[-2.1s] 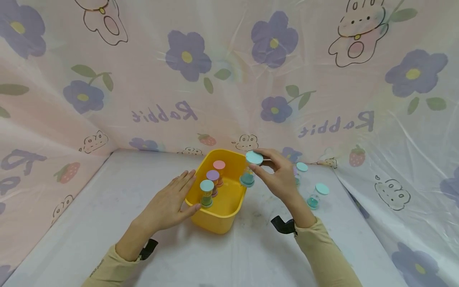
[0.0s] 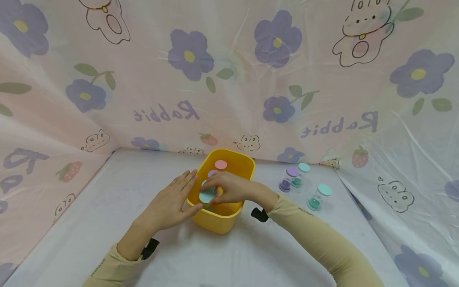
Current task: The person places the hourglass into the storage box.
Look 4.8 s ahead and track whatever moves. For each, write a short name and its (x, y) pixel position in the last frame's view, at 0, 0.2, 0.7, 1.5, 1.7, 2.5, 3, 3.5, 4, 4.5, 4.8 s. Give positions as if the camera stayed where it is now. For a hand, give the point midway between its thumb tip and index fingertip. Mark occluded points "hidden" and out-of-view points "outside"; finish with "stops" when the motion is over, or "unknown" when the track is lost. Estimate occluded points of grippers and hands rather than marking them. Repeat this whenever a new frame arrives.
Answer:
right hand: (206, 201) (204, 203) (202, 202) (204, 197) (209, 192) (262, 166) (296, 167) (318, 173) (324, 182) (325, 187) (324, 188)

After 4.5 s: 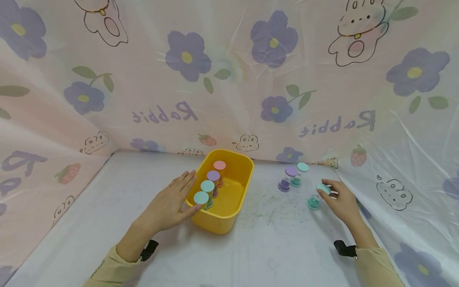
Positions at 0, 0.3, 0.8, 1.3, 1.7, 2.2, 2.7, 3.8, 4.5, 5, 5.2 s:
teal hourglass: (318, 196) (318, 196) (317, 197) (313, 192) (306, 184) (296, 176) (280, 169) (243, 161) (236, 173) (233, 177) (233, 179)
right hand: (324, 186) (323, 188) (323, 188) (319, 184) (312, 176) (301, 167) (287, 160) (245, 154) (235, 168) (234, 173) (233, 174)

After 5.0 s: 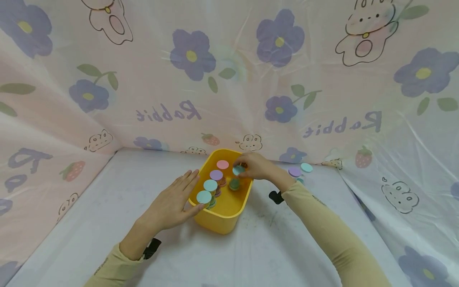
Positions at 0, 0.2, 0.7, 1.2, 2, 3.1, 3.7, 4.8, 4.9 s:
right hand: (237, 173) (237, 174) (236, 175) (236, 172) (261, 161) (313, 164) (311, 167) (312, 171) (314, 173)

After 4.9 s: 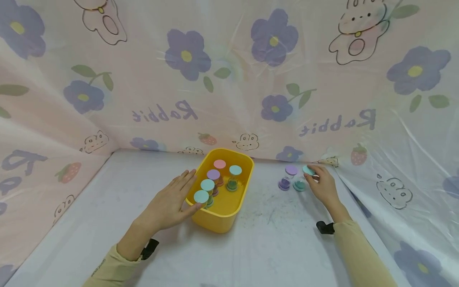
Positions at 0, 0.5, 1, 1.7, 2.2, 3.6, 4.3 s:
teal hourglass: (303, 178) (304, 184) (299, 184) (289, 177) (275, 170) (231, 180) (231, 183)
right hand: (310, 171) (311, 176) (307, 177) (296, 169) (281, 160) (231, 174) (230, 178)

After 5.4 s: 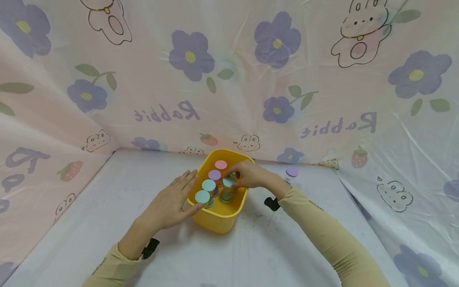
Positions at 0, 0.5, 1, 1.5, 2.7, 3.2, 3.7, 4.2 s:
right hand: (228, 186) (228, 183) (232, 175) (246, 164) (293, 165) (294, 171) stops

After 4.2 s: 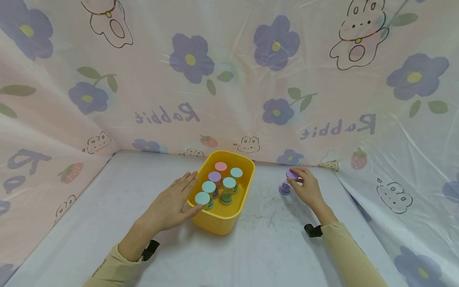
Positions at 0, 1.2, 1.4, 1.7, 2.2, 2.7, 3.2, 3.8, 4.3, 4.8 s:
purple hourglass: (288, 182) (284, 179) (282, 178) (278, 178) (273, 176) (263, 174) (250, 173) (231, 184) (224, 193) (223, 200)
right hand: (292, 175) (289, 171) (287, 170) (283, 169) (277, 166) (266, 163) (251, 163) (230, 176) (223, 189) (222, 196)

